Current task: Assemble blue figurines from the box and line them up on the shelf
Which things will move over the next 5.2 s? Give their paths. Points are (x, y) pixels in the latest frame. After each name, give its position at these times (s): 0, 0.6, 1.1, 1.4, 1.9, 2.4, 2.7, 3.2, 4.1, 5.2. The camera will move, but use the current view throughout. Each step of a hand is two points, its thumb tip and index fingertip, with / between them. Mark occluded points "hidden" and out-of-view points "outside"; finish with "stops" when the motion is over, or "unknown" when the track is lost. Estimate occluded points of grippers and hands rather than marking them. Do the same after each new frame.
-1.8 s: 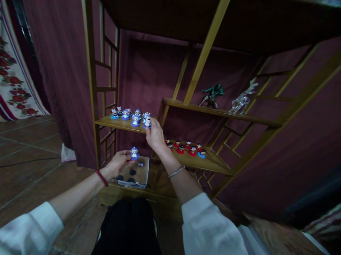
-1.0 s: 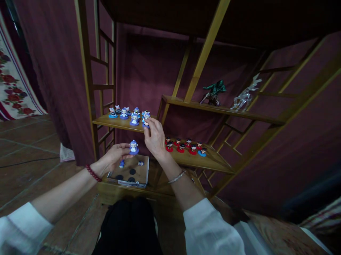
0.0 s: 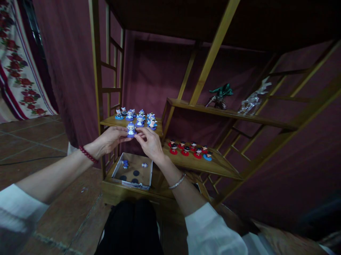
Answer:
purple and white figurine on a purple base: (131, 130) (138, 135) (159, 148) (168, 156) (174, 163) (174, 164) (174, 164) (176, 163) (185, 163) (173, 156)
left hand: (130, 135)/(132, 132) (137, 139)/(138, 136) (158, 152)/(158, 148) (169, 160)/(167, 155) (174, 167)/(172, 162) (173, 168)/(171, 162) (173, 168)/(172, 163) (177, 167)/(175, 162) (185, 166)/(184, 162) (174, 161)/(173, 156)
right hand: (136, 136)/(134, 131) (142, 140)/(140, 136) (162, 154)/(162, 149) (170, 163)/(170, 156) (175, 169)/(175, 163) (175, 170)/(176, 164) (175, 170)/(175, 165) (178, 169)/(177, 163) (185, 168)/(185, 163) (173, 161)/(174, 157)

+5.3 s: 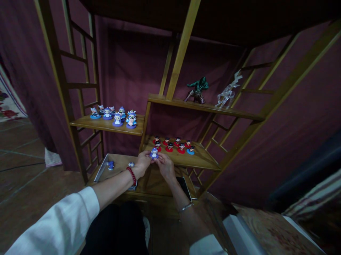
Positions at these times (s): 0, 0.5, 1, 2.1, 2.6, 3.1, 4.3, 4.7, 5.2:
purple and white figurine on a purple base: (155, 154) (154, 154) (154, 153) (131, 151) (117, 150) (114, 149) stops
left hand: (155, 158)/(154, 154) (153, 158)/(154, 153) (152, 158)/(152, 154) (130, 155)/(130, 152) (115, 154)/(114, 149) (113, 154)/(111, 150) (111, 153)/(109, 150) stops
right hand: (155, 158)/(156, 154) (155, 159)/(155, 155) (155, 159)/(155, 155) (141, 153)/(139, 148) (132, 135)/(131, 125) (130, 123)/(134, 112) (126, 126)/(132, 119) (124, 126)/(131, 121) (123, 126)/(129, 117)

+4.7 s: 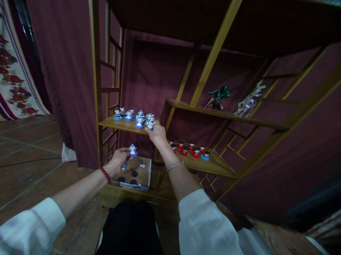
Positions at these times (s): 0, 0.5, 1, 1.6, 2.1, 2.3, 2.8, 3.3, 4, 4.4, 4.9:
purple and white figurine on a purple base: (133, 151) (133, 151) (139, 153) (142, 152) (137, 148) (136, 147) (132, 143) (129, 141) (129, 141) (128, 141) (126, 137)
blue and pink figurine on a purple base: (151, 125) (152, 125) (174, 143) (182, 152) (164, 145) (158, 141) (151, 129) (151, 123) stops
left hand: (131, 154)/(130, 149) (131, 155)/(131, 150) (137, 157)/(137, 153) (141, 156)/(140, 153) (136, 153)/(136, 148) (134, 151)/(134, 146) (130, 147)/(131, 143) (127, 146)/(127, 141) (128, 146)/(127, 141) (127, 145)/(127, 141) (125, 142)/(124, 138)
right hand: (147, 129)/(152, 124) (147, 128)/(152, 121) (171, 148)/(174, 140) (178, 155)/(181, 148) (161, 150)/(163, 142) (155, 146)/(158, 138) (147, 134)/(151, 127) (147, 126)/(152, 121) (147, 127)/(152, 123) (147, 127)/(153, 123) (148, 127)/(153, 117)

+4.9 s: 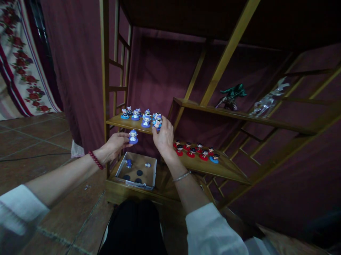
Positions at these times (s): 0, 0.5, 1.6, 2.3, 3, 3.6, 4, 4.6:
purple and white figurine on a purple base: (133, 137) (129, 125) (131, 116) (129, 117) (124, 114) stops
left hand: (132, 141)/(131, 137) (128, 129)/(129, 126) (131, 121)/(131, 117) (128, 122)/(131, 120) (124, 120)/(123, 118) (123, 118)/(120, 117) (119, 119)/(119, 116) (118, 119)/(119, 118)
right hand: (155, 127)/(161, 117) (137, 131)/(133, 129) (135, 125)/(131, 121) (132, 125)/(128, 122) (126, 122)/(123, 122) stops

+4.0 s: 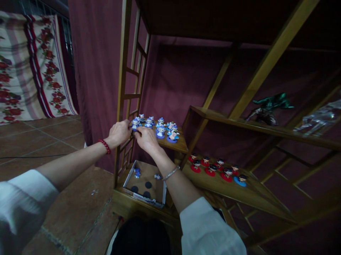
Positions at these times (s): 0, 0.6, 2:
left hand: (131, 128)/(131, 125) (130, 128)/(131, 126) (130, 136)/(131, 130)

